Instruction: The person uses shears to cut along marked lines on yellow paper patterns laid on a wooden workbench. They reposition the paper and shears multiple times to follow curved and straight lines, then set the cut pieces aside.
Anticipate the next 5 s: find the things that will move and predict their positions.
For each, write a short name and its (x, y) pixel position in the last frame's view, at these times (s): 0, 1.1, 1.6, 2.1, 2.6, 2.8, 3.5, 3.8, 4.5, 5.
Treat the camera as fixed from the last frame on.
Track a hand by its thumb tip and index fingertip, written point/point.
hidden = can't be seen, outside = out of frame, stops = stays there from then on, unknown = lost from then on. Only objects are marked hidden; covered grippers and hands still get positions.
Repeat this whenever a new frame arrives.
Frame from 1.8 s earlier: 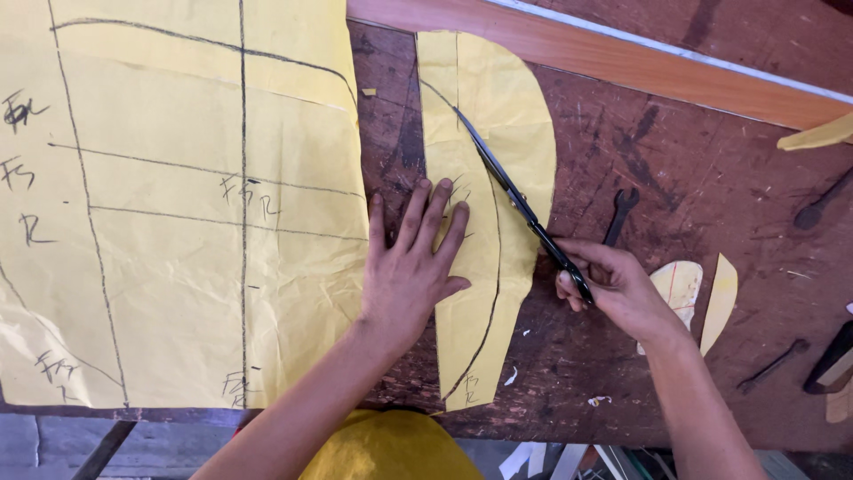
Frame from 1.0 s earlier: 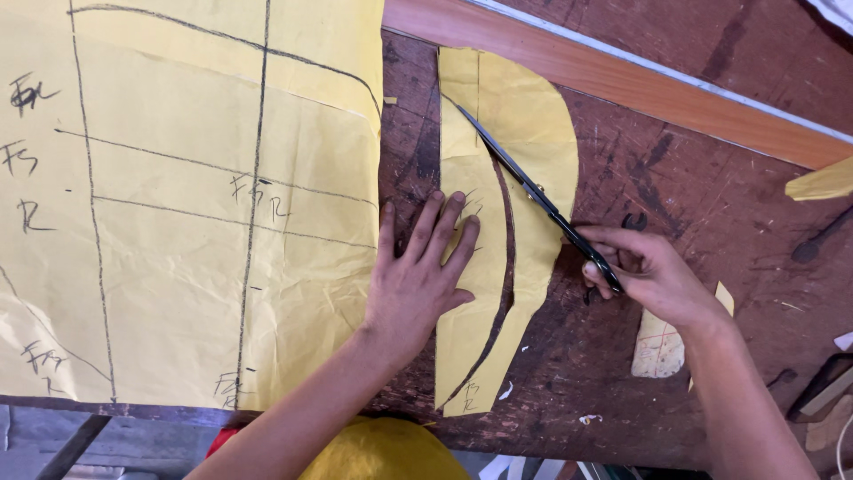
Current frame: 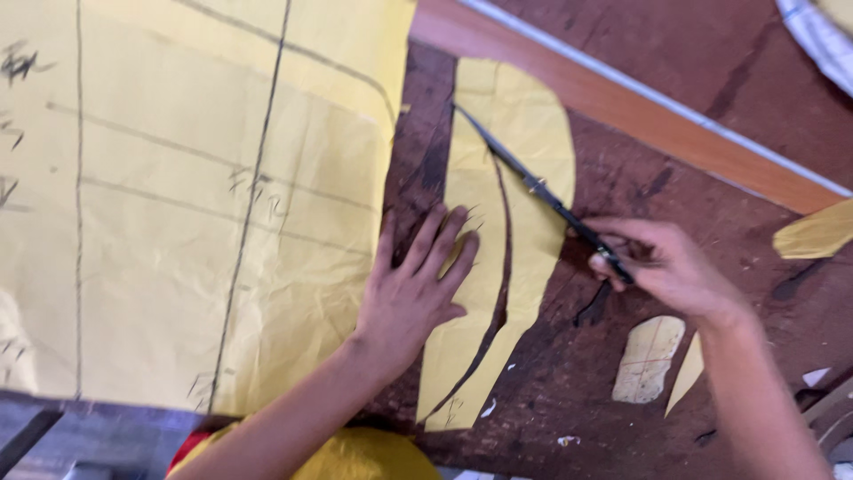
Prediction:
large black-handled shears: (546, 197) (570, 309) (609, 283) stops
crescent-shaped yellow pattern piece: (471, 256) (471, 256) (471, 256) (501, 240) (524, 241) (549, 254) (728, 311) (752, 164) outside outside
curved yellow paper offcut: (541, 193) (541, 193) (541, 193) (541, 193) (576, 222) (610, 263) (742, 319) (776, 152) outside outside
large yellow pattern sheet: (200, 193) (200, 193) (200, 193) (200, 193) (200, 193) (200, 193) (200, 193) (200, 193) (264, 160) (363, 169)
left hand: (462, 316)/(471, 234) (433, 344)/(437, 286) (402, 360)/(433, 330) (547, 322)/(558, 276) (544, 284)/(538, 260) (567, 289)/(555, 282) (809, 331)/(822, 264) (730, 214)/(732, 151) (449, 193)/(425, 152) (398, 282)/(396, 254)
right hand: (596, 264)/(582, 227) (547, 371)/(579, 359) (554, 361)/(571, 327) (551, 369)/(571, 333) (594, 293)/(585, 275) (628, 331)/(630, 314) (814, 301)/(822, 270) outside outside (557, 285)/(566, 238)

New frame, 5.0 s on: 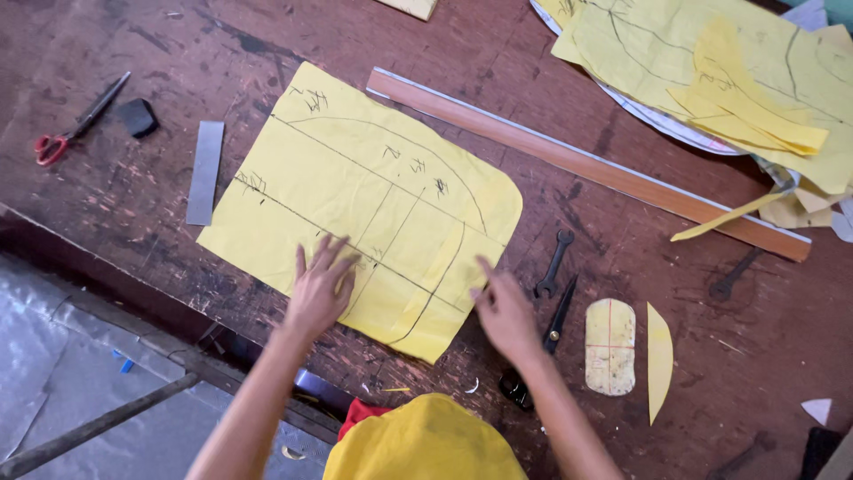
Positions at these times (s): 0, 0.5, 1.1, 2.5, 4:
large black-handled shears: (550, 340) (550, 340) (560, 338) (620, 353) (495, 431)
large yellow pattern sheet: (363, 216) (353, 224) (359, 242) (383, 243) (376, 270)
left hand: (358, 276)/(363, 256) (383, 337)/(371, 288) (364, 284)/(337, 249) (414, 334)/(404, 301) (431, 334)/(426, 302)
right hand: (473, 293)/(481, 256) (466, 356)/(482, 324) (523, 375)/(560, 354) (603, 399)/(605, 389) outside/(497, 472)

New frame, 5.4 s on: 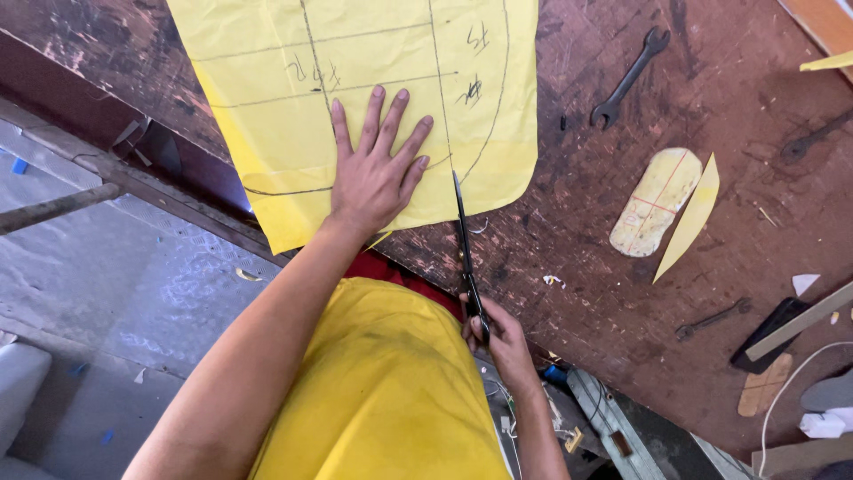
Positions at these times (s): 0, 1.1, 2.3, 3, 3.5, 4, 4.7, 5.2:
large black-handled shears: (467, 261) (464, 229) (459, 180) (455, 151) (455, 134) (448, 111) (443, 81) (443, 77)
left hand: (426, 160)/(428, 117) (424, 157)/(425, 112) (422, 153)/(420, 105) (421, 149)/(418, 99) (421, 148)/(418, 97) (417, 146)/(412, 98) (411, 137)/(405, 87) outside
right hand: (470, 315)/(463, 295) (465, 287)/(458, 268) (459, 243)/(453, 228) (457, 216)/(454, 200) (455, 195)/(449, 186) (450, 174)/(443, 168) (446, 143)/(440, 134) (445, 129)/(440, 123)

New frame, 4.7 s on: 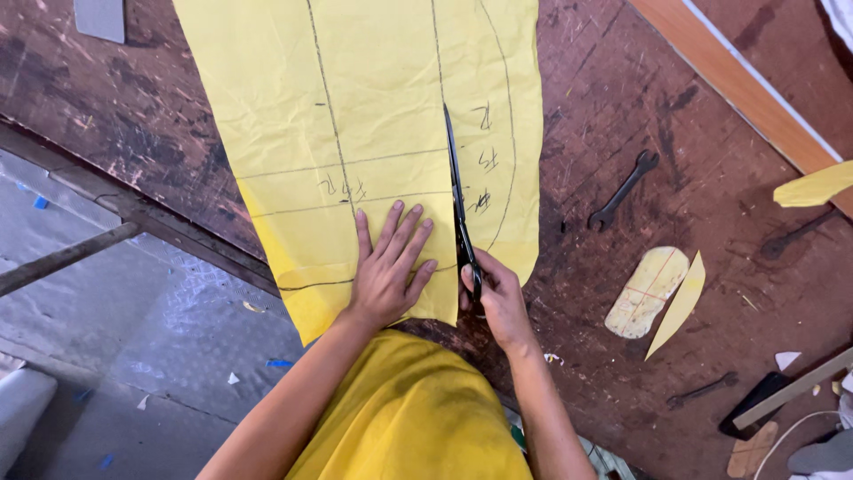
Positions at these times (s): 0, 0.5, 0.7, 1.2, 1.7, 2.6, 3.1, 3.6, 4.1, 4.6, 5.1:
large black-handled shears: (458, 208) (458, 201) (459, 188) (456, 169) (452, 142) (448, 106) (445, 82) (444, 66) (441, 47) (439, 13) (441, 16)
left hand: (431, 261)/(426, 220) (415, 48)/(411, 5) (421, 49)/(417, 10) (422, 44)/(418, 4) (418, 40)/outside (414, 36)/outside (408, 33)/outside (409, 31)/outside (405, 28)/outside (405, 27)/outside (404, 36)/outside
right hand: (463, 267)/(455, 250) (462, 254)/(455, 238) (459, 245)/(452, 231) (456, 227)/(450, 215) (451, 204)/(444, 196) (446, 165)/(438, 159) (445, 146)/(437, 139) (442, 132)/(436, 124) (438, 115)/(433, 106) (437, 85)/(430, 83) (443, 84)/(435, 81)

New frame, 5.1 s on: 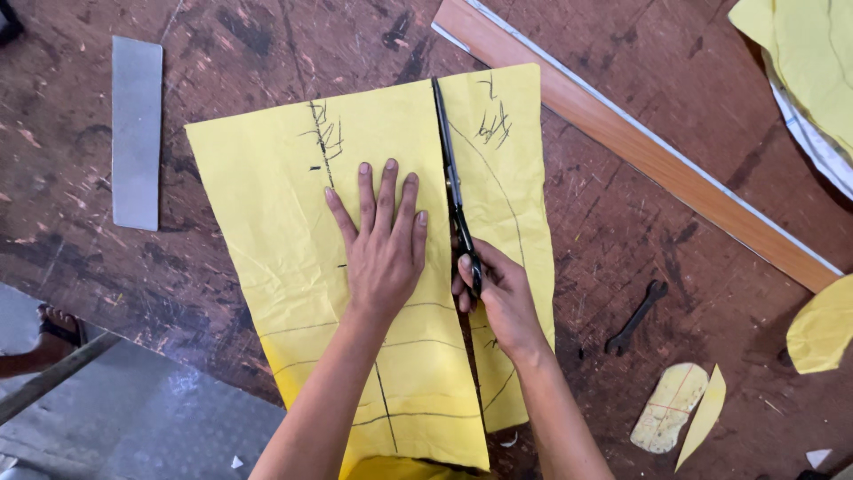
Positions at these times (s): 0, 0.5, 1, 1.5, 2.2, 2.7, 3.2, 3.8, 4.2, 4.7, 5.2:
large black-handled shears: (453, 189) (625, 313) (641, 375) (602, 386) (520, 442) (504, 425) (502, 427) (496, 423) (504, 438) (497, 402) (492, 398)
large yellow pattern sheet: (353, 269) (366, 277) (389, 304) (417, 311) stops
long yellow pattern strip with rounded corner: (504, 240) (504, 240) (504, 240) (522, 239) (518, 229) (517, 257) stops
left hand: (420, 213)/(408, 176) (414, 202)/(398, 164) (452, 323)/(432, 276) (513, 324)/(521, 282) (544, 286)/(546, 241) (538, 283)/(544, 244) (537, 284)/(545, 250) (533, 287)/(540, 253) (530, 284)/(541, 253) stops
right hand: (465, 258)/(454, 243) (603, 375)/(596, 355) (618, 423)/(612, 399) (586, 445)/(573, 418) outside outside/(486, 469) outside/(485, 471) outside/(474, 458) outside (504, 468)/(472, 436) (492, 462)/(467, 430)

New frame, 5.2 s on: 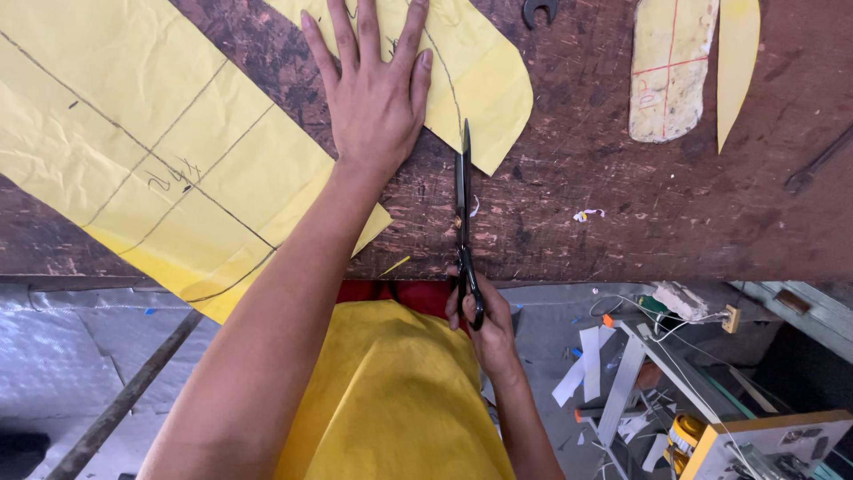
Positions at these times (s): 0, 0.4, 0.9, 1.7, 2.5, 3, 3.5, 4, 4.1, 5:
large black-handled shears: (464, 227) (467, 222) (471, 207) (483, 196) (489, 172) (502, 158) (505, 135) (523, 137) (524, 126) (511, 100)
left hand: (425, 49)/outside (425, 46)/outside (424, 50)/outside (426, 48)/outside (417, 52)/outside (394, 49)/(386, 5) (395, 49)/outside (415, 56)/outside (423, 74)/outside (426, 81)/outside
right hand: (468, 294)/(450, 270) (470, 290)/(456, 268) (477, 284)/(464, 259) (494, 265)/(483, 241) (506, 248)/(496, 225) (526, 229)/(513, 209) (535, 212)/(521, 190) (552, 205)/(537, 184) (555, 197)/(540, 177) (549, 170)/(532, 152)

